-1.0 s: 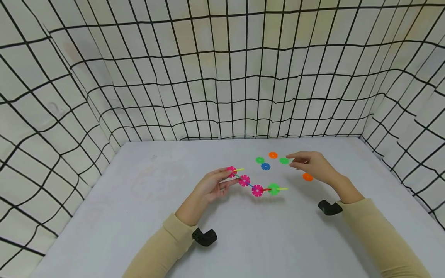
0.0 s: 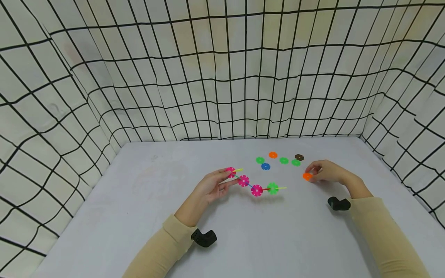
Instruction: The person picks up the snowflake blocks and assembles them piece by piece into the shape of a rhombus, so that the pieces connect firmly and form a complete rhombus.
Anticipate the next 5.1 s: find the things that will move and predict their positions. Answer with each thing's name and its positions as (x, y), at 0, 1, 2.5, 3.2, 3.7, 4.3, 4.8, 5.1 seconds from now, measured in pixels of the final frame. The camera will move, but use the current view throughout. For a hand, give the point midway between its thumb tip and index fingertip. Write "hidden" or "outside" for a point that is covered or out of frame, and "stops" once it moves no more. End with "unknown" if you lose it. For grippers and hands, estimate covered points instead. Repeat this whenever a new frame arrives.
orange snowflake block: (307, 176) (304, 170) (257, 169) (253, 173) stops
right hand: (297, 176) (294, 169) (249, 168) (244, 171) stops

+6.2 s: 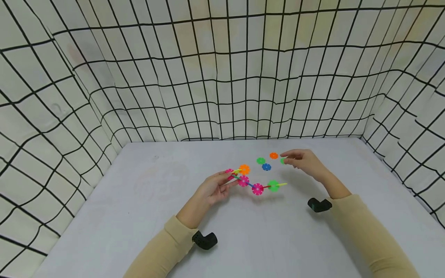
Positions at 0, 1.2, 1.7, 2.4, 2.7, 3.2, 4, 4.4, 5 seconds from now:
green snowflake block: (297, 163) (297, 163) (296, 162) (296, 162) (296, 160) (285, 158) (261, 169) (257, 170) (257, 170)
right hand: (273, 158) (288, 162) (287, 162) (288, 160) (288, 158) (279, 157) (257, 169) (253, 171) (253, 171)

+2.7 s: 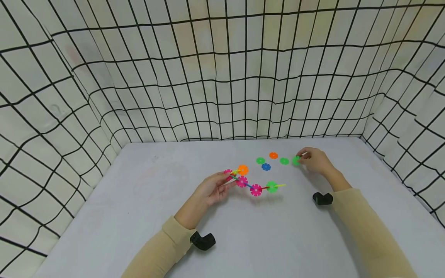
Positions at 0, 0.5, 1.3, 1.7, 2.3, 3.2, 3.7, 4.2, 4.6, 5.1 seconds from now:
green snowflake block: (296, 160) (284, 158) (260, 169) (256, 170) (256, 170) (257, 171) (258, 172) (257, 172) (254, 171) (252, 168)
right hand: (287, 158) (279, 157) (256, 169) (252, 171) (252, 171) (252, 173) (252, 174) (252, 174) (262, 167) (284, 158)

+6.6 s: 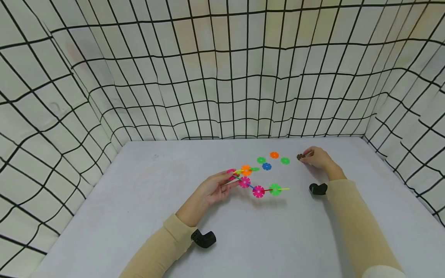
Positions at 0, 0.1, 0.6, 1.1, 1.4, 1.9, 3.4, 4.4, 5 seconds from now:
brown snowflake block: (300, 156) (301, 156) (301, 157) (297, 154) (292, 155) (278, 163) (266, 173) (264, 175) (263, 175)
right hand: (293, 157) (294, 157) (294, 155) (289, 153) (284, 154) (270, 162) (259, 171) (255, 172) (255, 172)

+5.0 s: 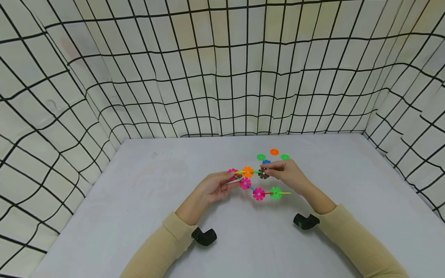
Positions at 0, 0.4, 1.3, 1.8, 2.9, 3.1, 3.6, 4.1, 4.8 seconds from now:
orange snowflake block: (248, 172) (246, 172) (238, 173) (236, 172) (239, 174) stops
green snowflake block: (256, 171) (254, 171) (246, 169) (243, 168) (246, 171) stops
brown snowflake block: (264, 173) (262, 170) (252, 166) (250, 165) (253, 168) stops
green snowflake block: (285, 157) (285, 157) (285, 157) (285, 157) (285, 156) (285, 155) (277, 156) (266, 163) (264, 166)
right hand: (255, 170) (253, 166) (262, 151) (274, 151) (278, 156) (278, 154) (271, 156) (262, 165) (260, 168)

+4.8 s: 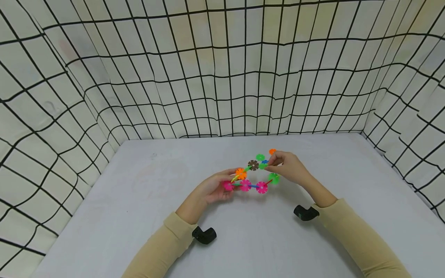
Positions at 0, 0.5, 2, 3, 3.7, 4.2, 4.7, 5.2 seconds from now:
orange snowflake block: (241, 174) (242, 175) (237, 183) (238, 186) (239, 187) (239, 185) (239, 184) (235, 183)
green snowflake block: (247, 168) (247, 170) (241, 175) (242, 178) (242, 177) (241, 176) (240, 175) (236, 174)
brown snowflake block: (253, 165) (253, 165) (245, 170) (246, 172) (246, 172) (244, 169) (242, 167) (240, 166)
green snowflake block: (263, 166) (262, 166) (252, 168) (253, 170) (253, 171) (251, 166) (249, 163) (246, 163)
left hand: (229, 173) (232, 174) (236, 173) (238, 175) (239, 175) (238, 171) (236, 169) (232, 166)
right hand: (259, 168) (258, 167) (248, 169) (248, 170) (248, 171) (257, 153) (265, 146) (266, 150)

